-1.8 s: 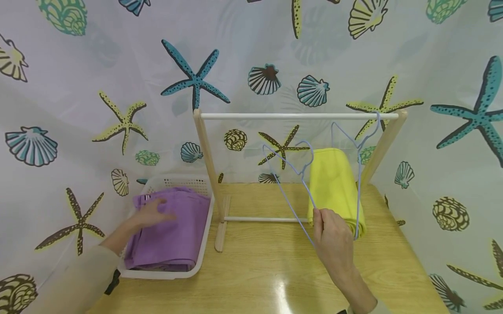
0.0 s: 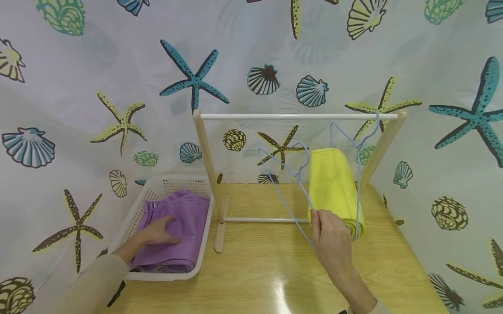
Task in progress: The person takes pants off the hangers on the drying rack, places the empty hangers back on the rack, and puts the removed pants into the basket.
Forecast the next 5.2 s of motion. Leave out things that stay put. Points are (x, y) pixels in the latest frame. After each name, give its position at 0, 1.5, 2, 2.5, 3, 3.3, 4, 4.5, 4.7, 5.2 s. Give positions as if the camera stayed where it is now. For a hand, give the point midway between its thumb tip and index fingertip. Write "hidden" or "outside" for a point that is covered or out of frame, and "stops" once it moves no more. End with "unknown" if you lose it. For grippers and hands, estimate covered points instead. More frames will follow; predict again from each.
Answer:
left hand: (183, 225) (184, 238) (184, 232) (193, 218) (198, 216) (199, 218) (202, 204) (205, 188) (208, 184) (216, 180)

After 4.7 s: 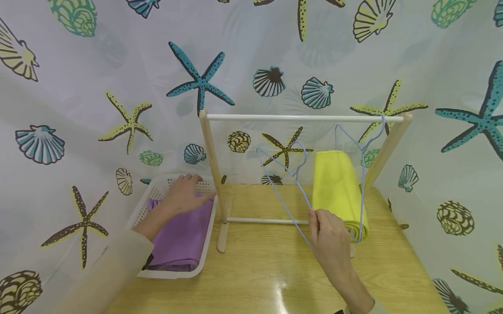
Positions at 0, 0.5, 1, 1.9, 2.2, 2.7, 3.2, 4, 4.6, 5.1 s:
light blue wire hanger: (290, 190) (288, 189) (285, 187) (280, 179) (277, 173) (273, 165) (269, 165) (268, 168) (270, 171) (272, 173)
left hand: (212, 184) (220, 180) (221, 180) (219, 177) stops
right hand: (311, 216) (308, 215) (307, 212) (302, 202) (301, 198) (293, 187) (288, 184) (283, 185) (285, 184) (303, 185)

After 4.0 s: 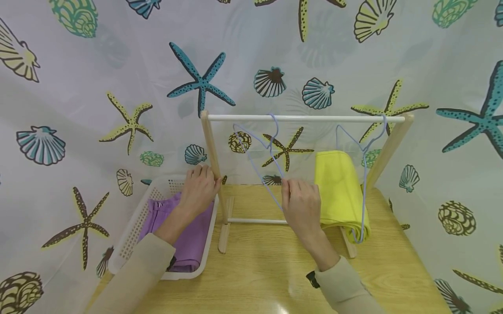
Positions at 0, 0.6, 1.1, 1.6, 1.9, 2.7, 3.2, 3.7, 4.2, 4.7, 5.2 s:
right hand: (284, 185) (287, 184) (304, 185) (333, 181) (348, 175) (361, 182) (358, 186) (360, 185) (363, 185) (366, 185) (366, 184)

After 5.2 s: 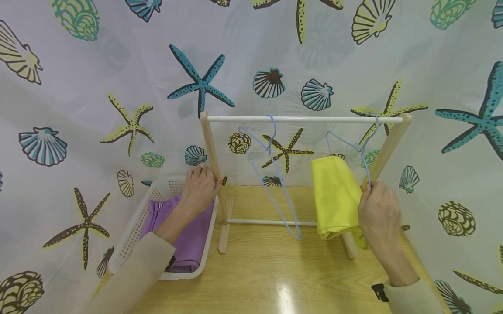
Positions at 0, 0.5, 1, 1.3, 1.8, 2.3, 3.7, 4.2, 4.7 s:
light blue wire hanger: (354, 170) (353, 169) (354, 168) (352, 168) (352, 173) (351, 176) (330, 199) (322, 203) (318, 204)
yellow folded pants: (336, 197) (336, 197) (336, 197) (336, 197) (336, 197) (336, 197) (314, 232) (307, 234) (306, 234)
left hand: (218, 178) (218, 178) (218, 178) (218, 177) (218, 179) (219, 180) (258, 221) (278, 224) (287, 220)
right hand: (365, 185) (365, 184) (368, 184) (368, 187) (368, 192) (367, 197) (347, 221) (338, 223) (334, 224)

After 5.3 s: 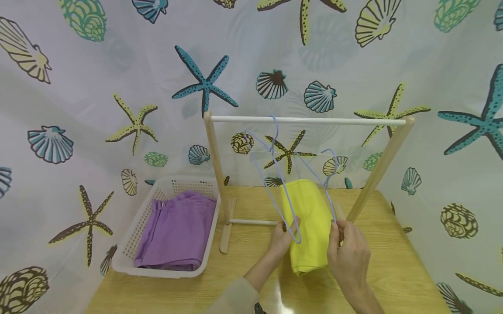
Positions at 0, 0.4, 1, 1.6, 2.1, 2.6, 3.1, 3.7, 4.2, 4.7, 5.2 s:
yellow folded pants: (308, 226) (304, 225) (303, 225) (304, 228) (302, 227) (301, 225) (298, 224) (298, 225) (297, 227) (297, 230) (296, 235)
left hand: (292, 216) (297, 220) (298, 220) (296, 220) (293, 216) (293, 214) (288, 212) (285, 209) (279, 211) (276, 218) (275, 222)

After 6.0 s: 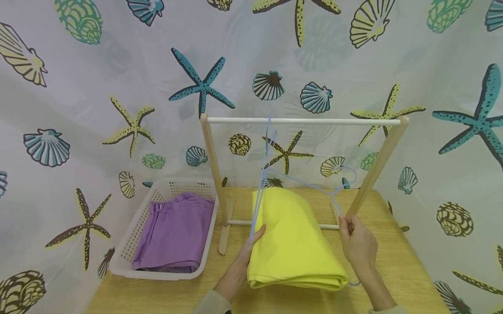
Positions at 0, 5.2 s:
light blue wire hanger: (319, 210) (343, 205)
right hand: (339, 222) (353, 219)

